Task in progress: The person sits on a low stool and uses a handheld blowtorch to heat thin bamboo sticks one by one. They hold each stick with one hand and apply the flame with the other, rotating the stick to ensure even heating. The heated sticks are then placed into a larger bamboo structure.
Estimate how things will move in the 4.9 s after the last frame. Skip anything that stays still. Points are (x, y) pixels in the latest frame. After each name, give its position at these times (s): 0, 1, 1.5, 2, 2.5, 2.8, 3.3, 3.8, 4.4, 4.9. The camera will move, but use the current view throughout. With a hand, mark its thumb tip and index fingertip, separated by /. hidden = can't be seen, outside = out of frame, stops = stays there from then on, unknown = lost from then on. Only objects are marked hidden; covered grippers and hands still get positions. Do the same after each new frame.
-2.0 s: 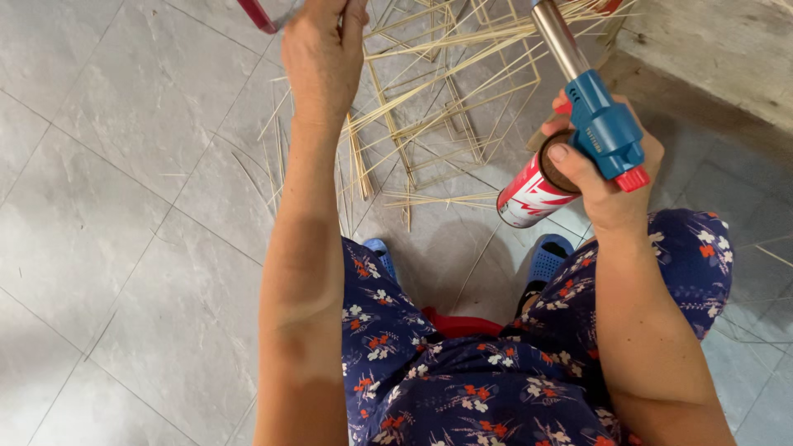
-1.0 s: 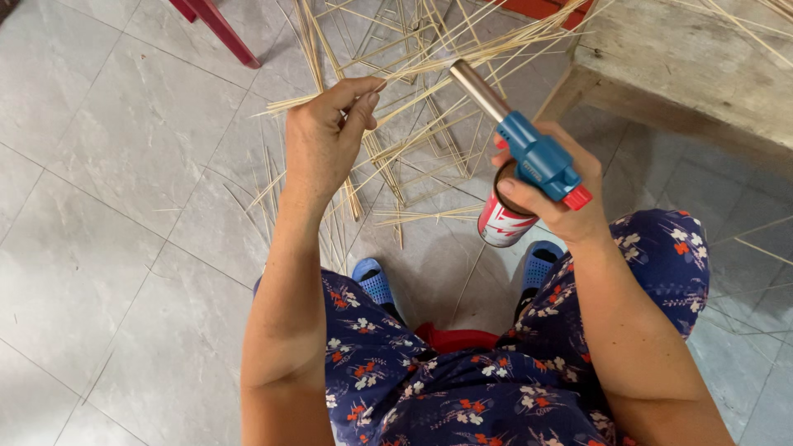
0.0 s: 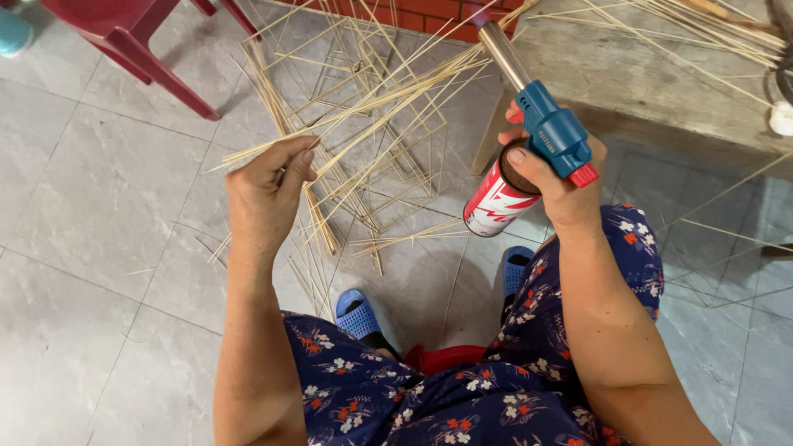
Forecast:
blue blowtorch with red gas canister: (533, 149) (564, 141) (468, 190) (473, 187) (553, 144) (476, 194) (509, 159) (486, 178) (484, 166) (490, 174)
thin bamboo sticks: (384, 89) (392, 76) (382, 93) (380, 93) (387, 89) (386, 87) (311, 94) (214, 112) (420, 161) (363, 166)
left hand: (310, 150)/(311, 137) (307, 154)/(306, 135) (319, 149)/(316, 131) (321, 150)/(318, 135) (314, 155)/(311, 137) (316, 153)/(313, 135) (298, 133)/(287, 119) (322, 143)/(312, 146) (437, 182)/(438, 193) (381, 172)/(377, 152)
right hand: (513, 153)/(521, 110) (548, 138)/(557, 97) (451, 210)/(446, 167) (457, 201)/(455, 158) (538, 140)/(550, 98) (457, 217)/(452, 171) (496, 167)/(501, 126) (481, 191)/(464, 137) (469, 176)/(472, 141) (479, 184)/(480, 144)

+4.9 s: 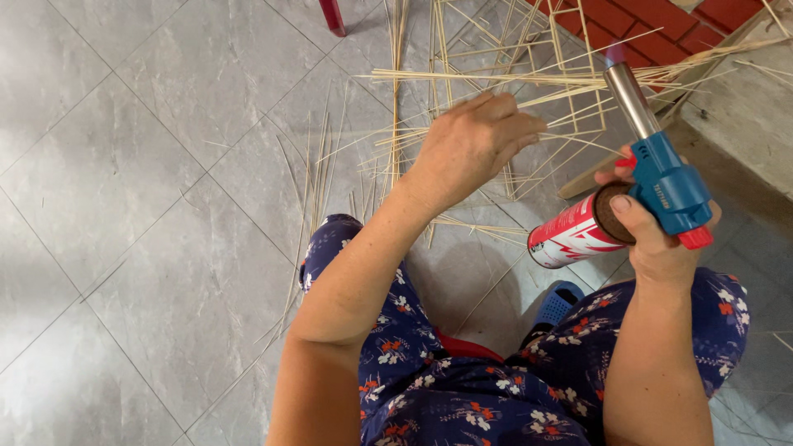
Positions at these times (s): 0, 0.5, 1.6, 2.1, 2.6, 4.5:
blue blowtorch with red gas canister: (636, 196) (666, 197) (718, 195) (602, 211) (659, 200) (586, 220)
thin bamboo sticks: (520, 130) (478, 84) (495, 93) (492, 96) (490, 97) (306, 208)
left hand: (534, 144)/(543, 123) (483, 87)/(484, 78) (480, 101)/(485, 87) (483, 105)/(487, 88) (480, 104)/(486, 89) (313, 230)/(312, 225)
right hand: (620, 200)/(640, 163) (647, 205)/(666, 158) (702, 195)/(731, 148) (578, 226)/(580, 179) (641, 203)/(659, 153) (643, 198)/(631, 175)

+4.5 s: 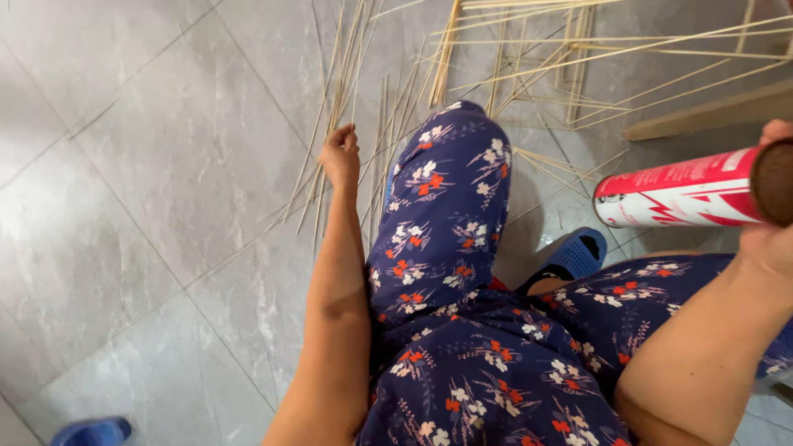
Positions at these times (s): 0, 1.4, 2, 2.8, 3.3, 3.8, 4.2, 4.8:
blue blowtorch with red gas canister: (706, 188) outside (754, 177) outside outside outside outside (741, 191)
thin bamboo sticks: hidden outside (714, 3) (774, 8) (764, 3) (752, 6) (766, 2) (740, 8)
left hand: (349, 133)/(348, 127) outside outside (678, 22)/(684, 7) (671, 12)/outside (671, 10)/outside (659, 17)/(663, 4) (658, 2)/outside
right hand: outside outside (716, 184)/(754, 128) outside outside (769, 182)/outside outside (711, 199)/(739, 144)

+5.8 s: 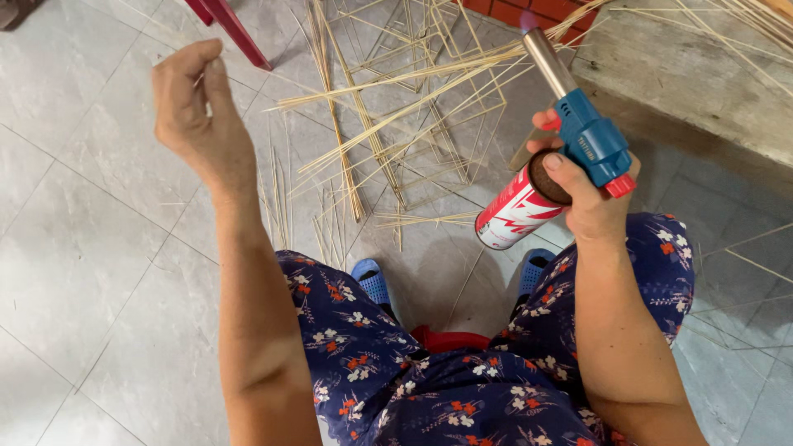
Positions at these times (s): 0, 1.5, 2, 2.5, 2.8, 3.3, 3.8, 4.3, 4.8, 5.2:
blue blowtorch with red gas canister: (570, 155) (570, 162) (579, 157) (565, 166) (618, 145) (571, 169) (599, 153) (541, 179) (525, 184) (599, 152)
thin bamboo sticks: (186, 31) (433, 94) (435, 93) (433, 96) (435, 94) (435, 97) (430, 95) (426, 77) (424, 95) (431, 98)
left hand: (207, 61)/(212, 49) (398, 122)/(396, 111) (397, 124)/(396, 115) (398, 127)/(396, 115) (397, 128)/(395, 117) (398, 128)/(396, 116) (397, 123)/(394, 111) (392, 102)/(391, 92) (402, 116)/(400, 106) (402, 129)/(399, 117)
right hand: (551, 158)/(559, 116) (552, 171)/(556, 126) (558, 166)/(565, 119) (545, 175)/(548, 130) (607, 142)/(624, 97) (549, 178)/(550, 135) (582, 155)/(595, 109) (519, 192)/(518, 147) (508, 199)/(507, 153) (584, 154)/(595, 106)

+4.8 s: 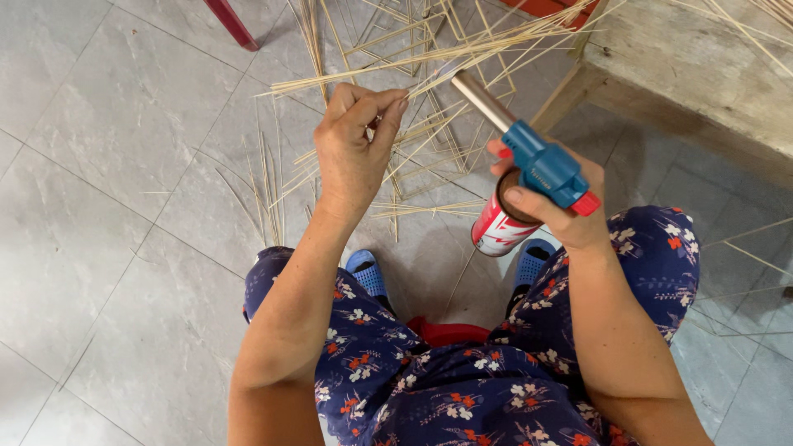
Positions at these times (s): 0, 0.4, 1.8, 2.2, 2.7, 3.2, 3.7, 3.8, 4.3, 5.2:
blue blowtorch with red gas canister: (530, 177) (607, 146) hidden (557, 169) (582, 155) (596, 153) (598, 156) (598, 156) (601, 152) (557, 168)
thin bamboo sticks: (428, 82) (435, 85) (253, 242) (250, 211) hidden hidden hidden hidden hidden hidden
left hand: (405, 104)/(403, 93) (405, 117)/(401, 105) (250, 274)/(249, 273) (243, 240)/(221, 235) unknown
right hand: (512, 192)/(513, 145) (593, 148)/(605, 98) unknown

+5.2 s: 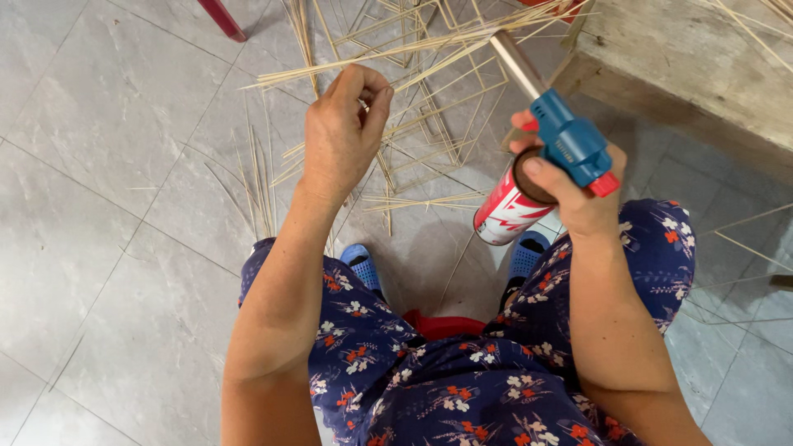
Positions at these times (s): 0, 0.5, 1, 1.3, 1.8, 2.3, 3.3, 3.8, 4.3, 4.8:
blue blowtorch with red gas canister: (554, 159) (627, 135) (599, 144) (519, 179) (581, 150) (637, 132) (550, 166) (620, 154) (576, 162) (550, 167)
thin bamboo sticks: (434, 64) (447, 62) (439, 64) (432, 63) (437, 68) (440, 67) (430, 72) (266, 33) (394, 33) (597, 81)
left hand: (387, 91)/(376, 92) (382, 106)/(373, 103) (372, 102)/(362, 95) (378, 99)/(367, 94) (377, 105)/(367, 101) (376, 113)/(365, 109) (368, 98)/(366, 90) (290, 80)/(279, 66) (387, 103)/(384, 89) (490, 162)/(497, 149)
right hand: (531, 163)/(536, 119) (616, 125)/(633, 82) (578, 140)/(591, 97) (499, 191)/(498, 144) (557, 152)/(566, 109) (628, 126)/(647, 82) (539, 175)/(537, 133) (619, 159)/(615, 113) (571, 175)/(564, 124) (541, 183)/(535, 131)

